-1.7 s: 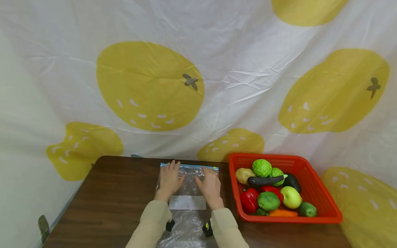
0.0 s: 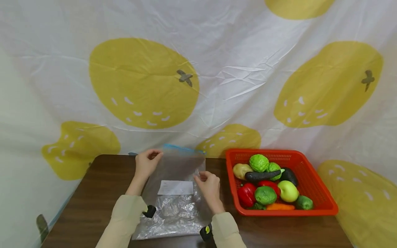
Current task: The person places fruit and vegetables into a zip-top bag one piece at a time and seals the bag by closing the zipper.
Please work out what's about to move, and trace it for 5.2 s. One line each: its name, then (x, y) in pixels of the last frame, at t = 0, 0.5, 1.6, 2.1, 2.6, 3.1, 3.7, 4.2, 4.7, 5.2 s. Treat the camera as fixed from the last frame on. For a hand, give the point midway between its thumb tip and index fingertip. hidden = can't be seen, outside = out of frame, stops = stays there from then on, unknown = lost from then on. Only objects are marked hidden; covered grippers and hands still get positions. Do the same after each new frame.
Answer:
clear zip-top bag with blue zipper: (176, 193) (161, 174) (172, 190) (180, 206) (167, 206) (165, 201) (159, 195) (161, 197) (163, 192) (160, 198)
left hand: (162, 151) (142, 133) (163, 185) (166, 194) (165, 168) (160, 172) (178, 188) (161, 172) (152, 166) (181, 190)
right hand: (194, 171) (190, 166) (189, 162) (185, 166) (167, 168) (170, 170) (187, 190) (196, 200) (198, 199) (197, 197)

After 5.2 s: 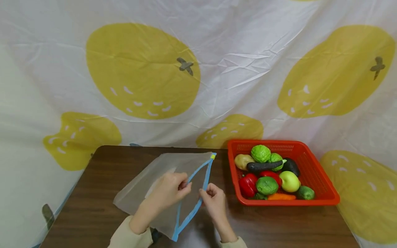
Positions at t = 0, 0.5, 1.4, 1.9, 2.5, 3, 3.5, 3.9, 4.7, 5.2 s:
round dark green vegetable: (267, 186) (267, 186) (267, 186) (267, 186) (265, 185) (264, 180) (194, 187) (178, 187) hidden hidden
left hand: (183, 182) (176, 175) (177, 169) (177, 170) (175, 170) (175, 170) (176, 169) (177, 172) (175, 171) (174, 169)
right hand: (199, 188) (204, 196) (210, 190) (250, 175) (257, 180) (254, 175) (193, 181) (171, 182) (166, 181) (212, 178)

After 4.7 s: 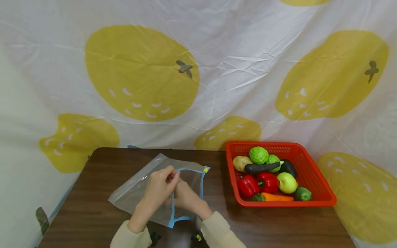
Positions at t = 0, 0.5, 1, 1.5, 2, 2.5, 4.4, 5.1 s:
red bell pepper: (248, 187) (248, 187) (248, 187) (246, 185) (247, 183) (247, 174) hidden (177, 189)
right hand: (165, 183) (211, 179) (239, 170) (240, 175) (240, 180) (241, 170) unknown

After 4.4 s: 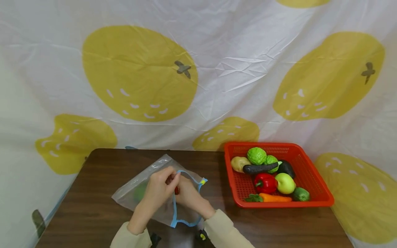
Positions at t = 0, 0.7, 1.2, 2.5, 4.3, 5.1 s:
bumpy light green fruit: (257, 156) (257, 156) (255, 156) (256, 152) hidden (142, 196)

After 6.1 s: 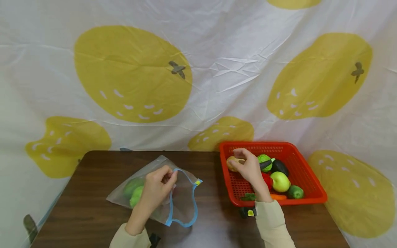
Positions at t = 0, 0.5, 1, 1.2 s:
right hand: (225, 154) (233, 149) (231, 156) (231, 158)

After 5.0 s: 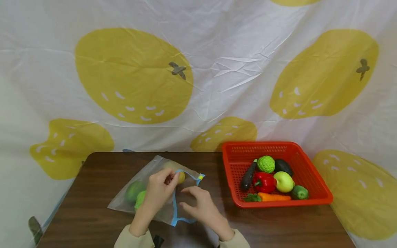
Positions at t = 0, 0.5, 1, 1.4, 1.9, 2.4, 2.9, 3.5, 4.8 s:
clear zip-top bag with blue zipper: (156, 192) (156, 191) (156, 191) (155, 191) (156, 191) (158, 185) (160, 184) (158, 188) (160, 187)
orange carrot with green leaves: (271, 197) (271, 197) (271, 197) (261, 198) (264, 199) (267, 179) (237, 170) (175, 178) (174, 173)
left hand: (175, 173) (174, 173) (174, 173) (173, 173) (172, 171) (166, 156) (167, 154) (171, 158) (173, 160)
right hand: (181, 191) (240, 177) (254, 186) (252, 190) (252, 191) (254, 175) (237, 168) (180, 173) (206, 169)

